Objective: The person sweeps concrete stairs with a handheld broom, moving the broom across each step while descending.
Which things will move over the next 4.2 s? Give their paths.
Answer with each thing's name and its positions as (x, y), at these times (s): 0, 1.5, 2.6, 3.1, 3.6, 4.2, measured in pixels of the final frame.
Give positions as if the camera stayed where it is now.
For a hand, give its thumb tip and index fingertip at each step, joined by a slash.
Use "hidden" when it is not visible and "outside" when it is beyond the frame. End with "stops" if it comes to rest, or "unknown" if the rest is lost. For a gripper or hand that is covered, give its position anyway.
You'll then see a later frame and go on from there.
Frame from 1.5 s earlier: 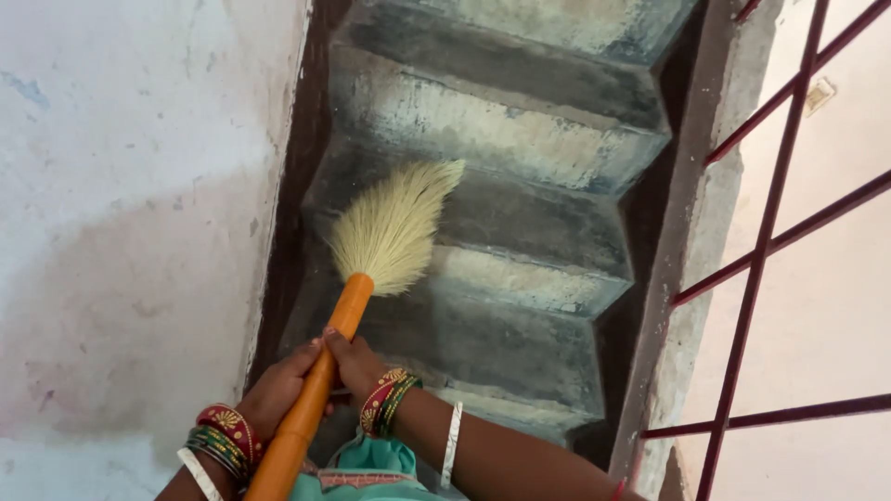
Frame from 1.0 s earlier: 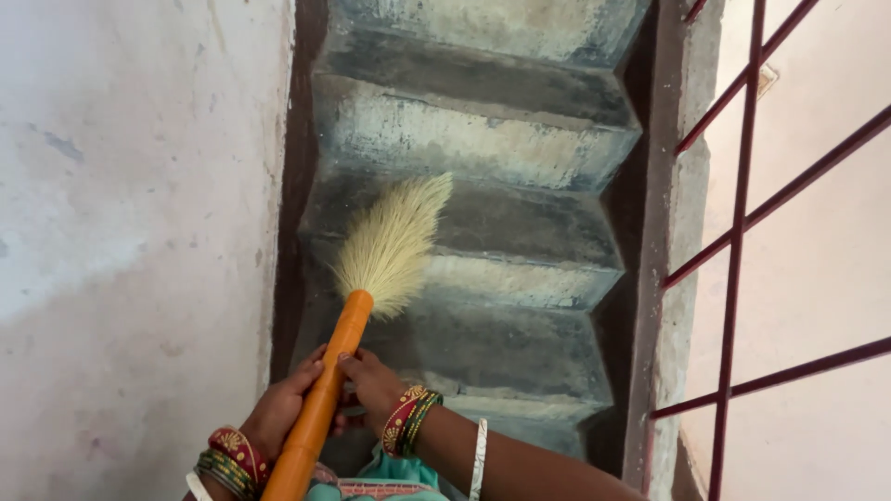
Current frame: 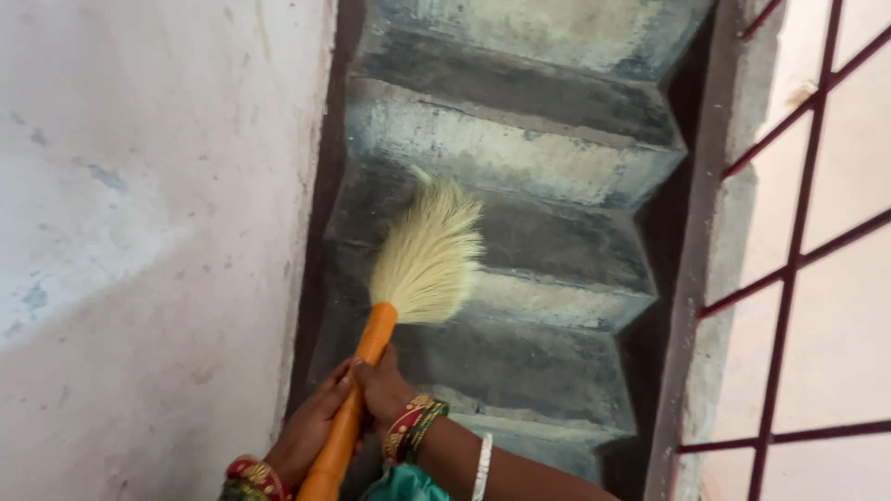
straw-colored broom with orange handle: (381, 316) (402, 321) (470, 316) (365, 342) (507, 319) (454, 323)
left hand: (347, 374)/(361, 362) (373, 365)/(383, 351) (441, 356)/(449, 348) (347, 397)/(352, 382) (486, 356)/(488, 345) (437, 369)/(437, 359)
right hand: (358, 360)/(367, 345) (380, 342)/(406, 324) (447, 338)/(460, 330) (337, 375)/(378, 345) (482, 337)/(495, 326) (429, 346)/(449, 321)

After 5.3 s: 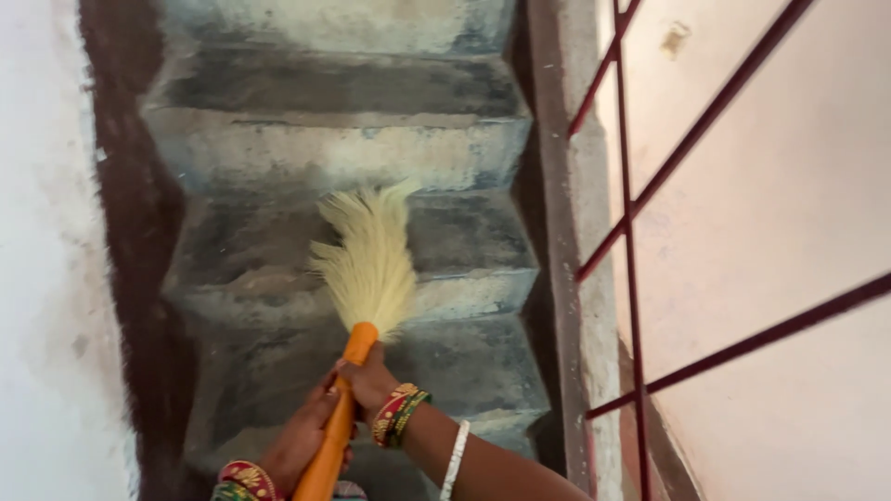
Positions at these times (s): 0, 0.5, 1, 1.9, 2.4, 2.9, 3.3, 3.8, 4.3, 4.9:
straw-colored broom with orange handle: (362, 335) (367, 322) (389, 326) (313, 361) (310, 349) (195, 384) (248, 369) (142, 400) (215, 371) (222, 380)
left hand: (334, 387)/(341, 371) (333, 377)/(342, 363) (362, 374)/(370, 359) (283, 420)/(292, 400) (267, 408)/(285, 388) (140, 452)/(165, 428) (199, 432)/(224, 407) (71, 480)/(107, 449) (155, 443)/(187, 422) (174, 451)/(199, 428)
right hand: (342, 361)/(363, 339) (344, 352)/(372, 328) (371, 352)/(394, 331) (290, 394)/(312, 358) (284, 377)/(321, 350) (176, 418)/(214, 383) (227, 399)/(263, 370) (132, 436)/(189, 390) (196, 405)/(245, 373) (195, 424)/(255, 380)

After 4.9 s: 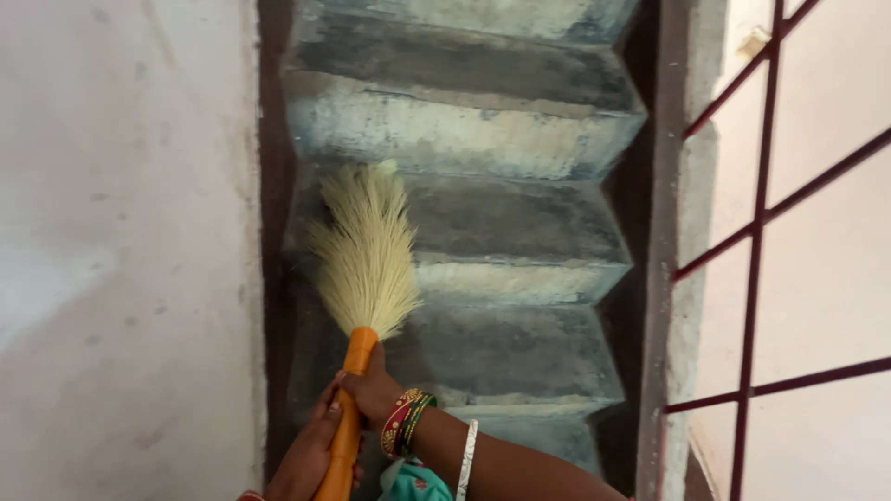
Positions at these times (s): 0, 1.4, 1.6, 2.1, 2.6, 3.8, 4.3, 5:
straw-colored broom with orange handle: (362, 340) (510, 314) (449, 332) (487, 317) (475, 323) (435, 354) (554, 322) (434, 343)
left hand: (335, 400)/(344, 381) (499, 366)/(492, 352) (443, 395)/(436, 377) (485, 368)/(475, 352) (474, 380)/(464, 364) (434, 420)/(424, 403) (543, 369)/(534, 353) (428, 403)/(418, 388)
right hand: (341, 377)/(380, 343) (493, 341)/(506, 317) (432, 363)/(446, 327) (473, 344)/(479, 315) (456, 354)/(463, 324) (417, 389)/(436, 350) (535, 346)/(543, 321) (418, 377)/(431, 339)

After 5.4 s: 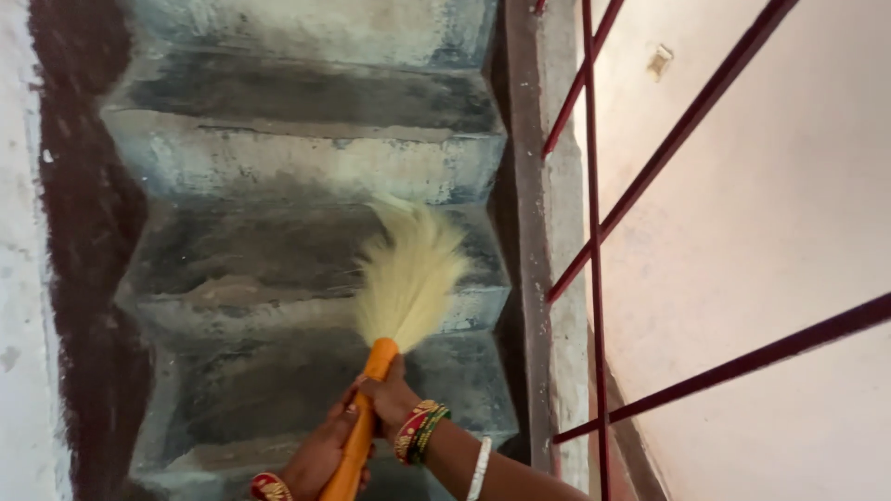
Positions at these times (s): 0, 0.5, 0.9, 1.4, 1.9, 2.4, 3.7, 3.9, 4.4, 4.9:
straw-colored broom with orange handle: (383, 351) (272, 384) (333, 361) (338, 357) (105, 426) (219, 389) (78, 416) (69, 427) (271, 363) (132, 419)
left hand: (353, 404)/(362, 386) (238, 452)/(246, 433) (306, 423)/(310, 402) (301, 417)/(314, 394) outside/(77, 485) (172, 453)/(200, 431) outside/(30, 473) outside/(28, 488) (221, 424)/(243, 405) outside/(106, 482)
right hand: (362, 378)/(390, 351) (244, 423)/(282, 378) (311, 395)/(340, 360) (314, 388)/(356, 359) (66, 477)/(141, 417) (184, 427)/(246, 388) (51, 465)/(139, 409) (45, 479)/(125, 415) (244, 396)/(298, 362) (103, 468)/(175, 409)

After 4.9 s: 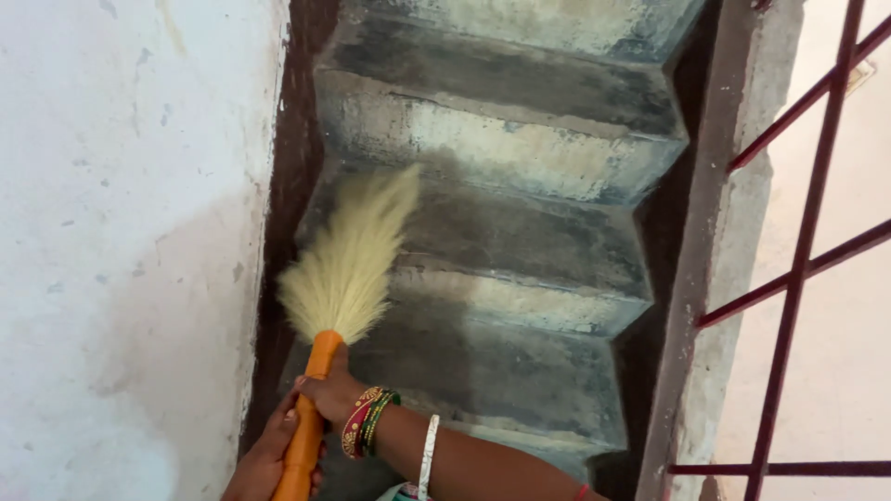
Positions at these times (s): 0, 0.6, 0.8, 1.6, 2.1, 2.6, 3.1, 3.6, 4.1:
straw-colored broom with orange handle: (326, 342) (480, 330) (439, 337) (526, 331) (389, 339) (432, 330) (357, 321) (484, 337) (466, 330)
left hand: (293, 402)/(305, 388) (453, 380)/(460, 363) (413, 395)/(417, 377) (502, 368)/(512, 356) (351, 387)/(374, 404) (392, 352)/(412, 381) (314, 354)/(343, 379) (451, 365)/(467, 382) (437, 362)/(454, 394)
right hand: (302, 377)/(348, 342) (459, 355)/(488, 330) (416, 365)/(447, 333) (503, 353)/(527, 332) (360, 370)/(409, 341) (408, 347)/(449, 334) (330, 345)/(379, 321) (459, 356)/(491, 337) (438, 351)/(474, 331)

